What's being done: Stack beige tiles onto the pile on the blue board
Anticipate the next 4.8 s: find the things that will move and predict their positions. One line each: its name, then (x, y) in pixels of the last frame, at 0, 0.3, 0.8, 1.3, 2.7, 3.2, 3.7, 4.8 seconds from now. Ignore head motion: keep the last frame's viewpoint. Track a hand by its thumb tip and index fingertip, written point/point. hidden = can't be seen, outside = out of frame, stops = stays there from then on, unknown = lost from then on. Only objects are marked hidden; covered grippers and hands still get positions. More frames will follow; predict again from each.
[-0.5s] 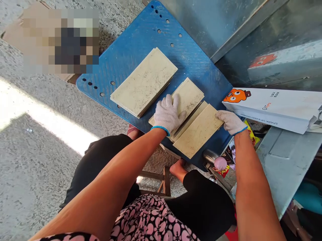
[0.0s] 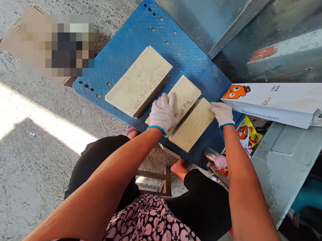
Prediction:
beige rectangular tile: hidden hidden (170, 152) (170, 152) hidden (197, 129) hidden (192, 122)
left hand: (181, 112)/(173, 95) (181, 112)/(173, 94) (183, 112)/(174, 94) (182, 115)/(175, 94) (189, 113)/(175, 94) (182, 112)/(173, 94) stops

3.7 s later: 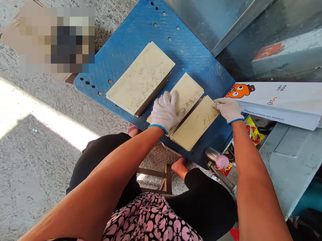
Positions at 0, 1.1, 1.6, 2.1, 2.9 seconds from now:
beige rectangular tile: hidden (170, 149) (189, 150) (201, 124) (197, 124)

